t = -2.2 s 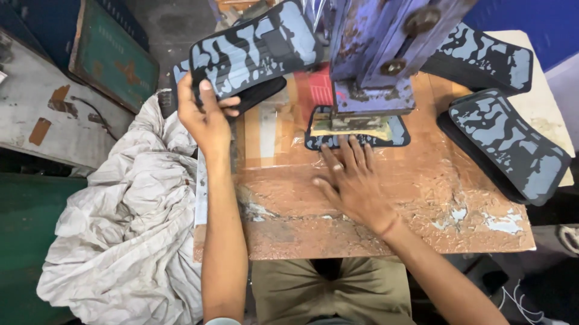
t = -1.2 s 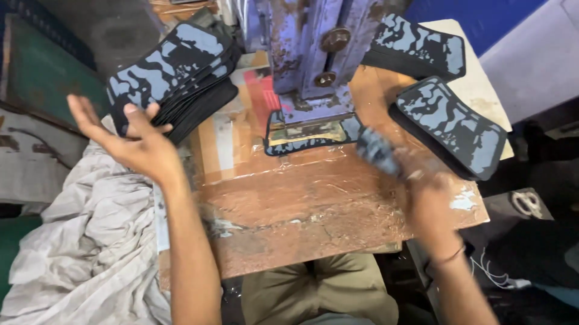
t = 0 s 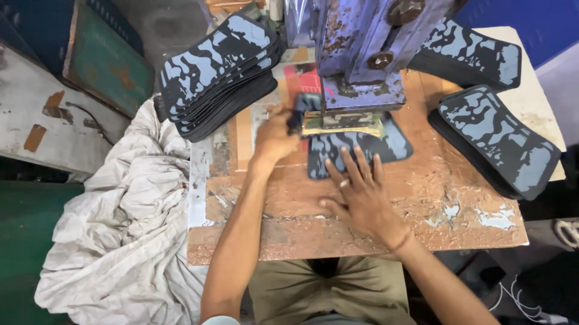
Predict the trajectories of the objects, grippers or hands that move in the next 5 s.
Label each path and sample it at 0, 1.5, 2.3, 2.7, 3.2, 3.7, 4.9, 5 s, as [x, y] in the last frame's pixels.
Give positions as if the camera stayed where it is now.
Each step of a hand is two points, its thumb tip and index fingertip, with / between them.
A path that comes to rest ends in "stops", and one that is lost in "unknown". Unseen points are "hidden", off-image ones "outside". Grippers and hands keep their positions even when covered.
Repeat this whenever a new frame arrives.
black and blue camouflage panel: [301, 113] [231, 44] [219, 55] [219, 55] [219, 55] hidden hidden hidden
black and blue camouflage panel: [358, 149] [348, 133] [348, 133] [355, 127] [285, 88] [227, 50] [218, 55] [218, 55]
black and blue camouflage panel: [499, 138] [499, 138] [370, 186] [375, 189] [364, 180] [354, 130] stops
black and blue camouflage panel: hidden hidden [500, 130] [500, 130] [500, 130] [500, 130] [469, 141] [398, 183]
left hand: [298, 134]/[302, 124] [182, 87]/[184, 78] [287, 126]/[279, 107] [312, 139]/[303, 113] [253, 98]/[253, 95] [179, 85]/[167, 69] [221, 82]/[204, 66] [246, 87]/[233, 69]
right hand: [322, 207]/[329, 164] [344, 227]/[348, 193] [359, 207]/[360, 184] [574, 171]/[569, 152] [313, 243]/[335, 198] [307, 180]/[318, 142] [461, 159]/[463, 135] [386, 206]/[393, 184]

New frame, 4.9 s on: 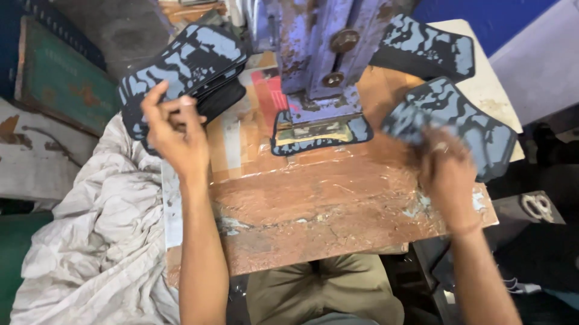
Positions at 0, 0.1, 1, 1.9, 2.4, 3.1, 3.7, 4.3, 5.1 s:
black and blue camouflage panel: [321, 136] [321, 136] [319, 138] [201, 67] [191, 63] [178, 72] [178, 72] [178, 72] hidden
black and blue camouflage panel: [432, 134] [370, 181] [336, 185] [321, 138] [321, 138] [321, 138] [323, 132] [236, 86] [198, 66]
black and blue camouflage panel: [466, 120] [466, 120] [466, 120] [466, 120] [466, 120] [343, 186] [337, 191] [322, 137] [321, 138]
left hand: [183, 97]/[164, 81] [211, 99]/[195, 82] [283, 151]/[283, 138] [154, 104]/[150, 91] [150, 106]/[143, 93] [267, 136]/[257, 112] [285, 146]/[281, 136] [200, 102]/[201, 89] [151, 110]/[143, 99]
right hand: [427, 152]/[426, 129] [362, 204]/[367, 181] [304, 245]/[308, 204] [306, 223]/[305, 185] [398, 170]/[413, 142] [326, 209]/[331, 191] [304, 251]/[308, 208] [283, 185]/[287, 147] [316, 235]/[314, 202]

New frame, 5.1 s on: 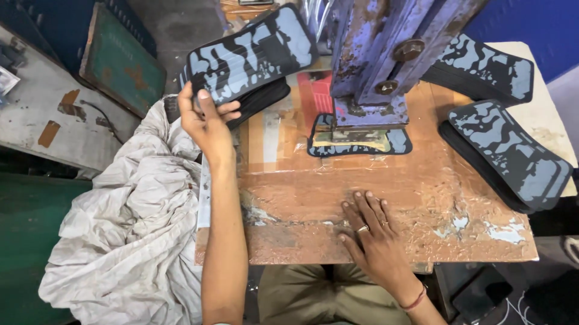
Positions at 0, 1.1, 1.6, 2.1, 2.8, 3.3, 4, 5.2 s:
black and blue camouflage panel: [252, 54] [238, 57] [238, 57] [238, 57] hidden hidden hidden hidden
black and blue camouflage panel: [359, 141] [359, 141] [362, 152] [299, 90] [238, 57] [230, 56] stops
black and blue camouflage panel: [510, 151] [385, 192] [383, 196] [367, 133] [362, 139] [362, 139] [362, 139] [313, 132]
black and blue camouflage panel: hidden [523, 145] [523, 145] [523, 145] [523, 145] [516, 142] [408, 196] [481, 218]
black and blue camouflage panel: hidden hidden hidden hidden hidden hidden [518, 144] [534, 123]
left hand: [202, 92]/[195, 80] [313, 146]/[297, 140] [323, 158]/[326, 140] [262, 94]/[259, 82] [203, 95]/[179, 73] [200, 91]/[170, 81] [310, 143]/[296, 134] [280, 123]/[275, 109]
right hand: [343, 236]/[346, 202] [362, 210]/[372, 188] [334, 247]/[349, 207] [320, 180]/[330, 142] [341, 238]/[346, 205] [467, 156]/[515, 128] [389, 217]/[391, 197] [542, 146]/[544, 125]

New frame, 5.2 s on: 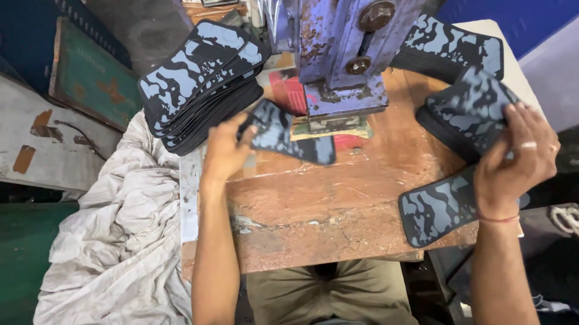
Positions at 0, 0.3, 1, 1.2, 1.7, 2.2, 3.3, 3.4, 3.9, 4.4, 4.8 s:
black and blue camouflage panel: [288, 134] [215, 72] [200, 67] [200, 67] [200, 67] [200, 67] [200, 67] [200, 67] [200, 67] [200, 67] hidden
black and blue camouflage panel: [454, 204] [461, 201] [361, 190] [360, 189] [341, 141] [333, 133] [338, 135] [338, 135] [339, 135] [275, 101] [230, 60]
black and blue camouflage panel: [493, 107] [473, 115] [473, 115] [473, 115] [473, 115] [473, 115] [389, 191] [371, 190] [358, 186] [345, 161] [337, 135]
left hand: [253, 128]/[248, 114] [176, 100]/[153, 81] [194, 137]/[179, 125] [174, 141]/[171, 139] [246, 81]/[248, 86] [242, 97]/[244, 96] [245, 100]/[243, 98] [256, 116]/[257, 104] [293, 148]/[279, 120] [245, 114]/[243, 103] [182, 95]/[176, 83]
right hand: [504, 128]/[503, 107] [441, 203]/[444, 182] [328, 206]/[325, 188] [331, 207]/[326, 189] [304, 190]/[311, 148] [305, 188]/[307, 151] [365, 215]/[372, 185] [344, 220]/[353, 189] [332, 215]/[339, 186] [309, 225]/[314, 181] [295, 182]/[302, 147]

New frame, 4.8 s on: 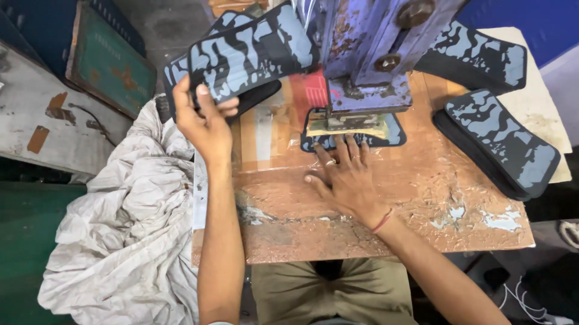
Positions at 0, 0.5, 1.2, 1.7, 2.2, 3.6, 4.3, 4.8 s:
black and blue camouflage panel: [253, 52] [238, 50] [225, 57] [225, 57] [225, 57] hidden hidden hidden
black and blue camouflage panel: [353, 134] [354, 137] [354, 137] [354, 137] [351, 137] [240, 56] [234, 61] [234, 61]
black and blue camouflage panel: [502, 138] [502, 138] [498, 137] [510, 130] [358, 190] [354, 135] [354, 135] [359, 131]
black and blue camouflage panel: hidden hidden hidden hidden [491, 141] [491, 141] [505, 128] [369, 185]
left hand: [202, 85]/[196, 73] [193, 90]/[187, 78] [220, 91]/[204, 76] [303, 141]/[295, 123] [312, 149]/[309, 127] [196, 91]/[189, 79] [238, 94]/[219, 69] [316, 142]/[302, 118]
right hand: [308, 180]/[317, 144] [341, 228]/[343, 194] [467, 162]/[490, 140] [519, 140]/[518, 144] [326, 242]/[333, 206] [339, 229]/[342, 196] [498, 142]/[500, 143] [352, 212]/[359, 196]

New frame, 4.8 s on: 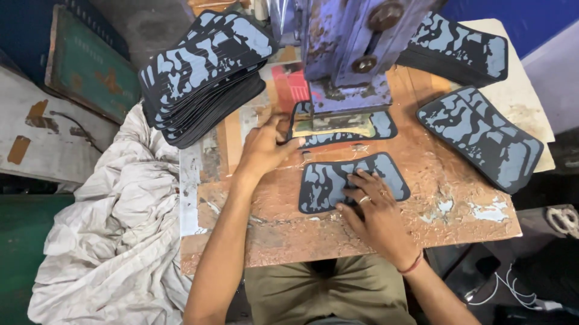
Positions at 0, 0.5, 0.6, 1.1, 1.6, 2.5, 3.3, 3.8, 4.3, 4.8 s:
black and blue camouflage panel: [344, 129] [281, 101] [275, 96] [233, 60] [228, 57] [212, 61] [212, 61] hidden hidden hidden
black and blue camouflage panel: [354, 182] [349, 158] [347, 137] [340, 135] [340, 135] [340, 135] [276, 95] [234, 62] [212, 52] [205, 58]
black and blue camouflage panel: [479, 136] [479, 136] [479, 136] [479, 136] [479, 136] [364, 185] [346, 137] [339, 135] stops
left hand: [302, 141]/[287, 117] [252, 116]/[253, 108] [240, 106]/[239, 99] [183, 92]/[180, 80] [174, 94]/[169, 82] [293, 137]/[282, 106] [246, 110]/[244, 110] [192, 95]/[189, 81] [176, 97]/[157, 79] [222, 94]/[207, 73]
right hand: [339, 209]/[346, 194] [315, 221]/[320, 176] [312, 186]/[317, 145] [308, 198]/[311, 160] [331, 231]/[332, 199] [352, 216]/[358, 193] [311, 190]/[317, 148] [309, 204]/[313, 164] [366, 212]/[373, 180] [453, 164]/[467, 137]

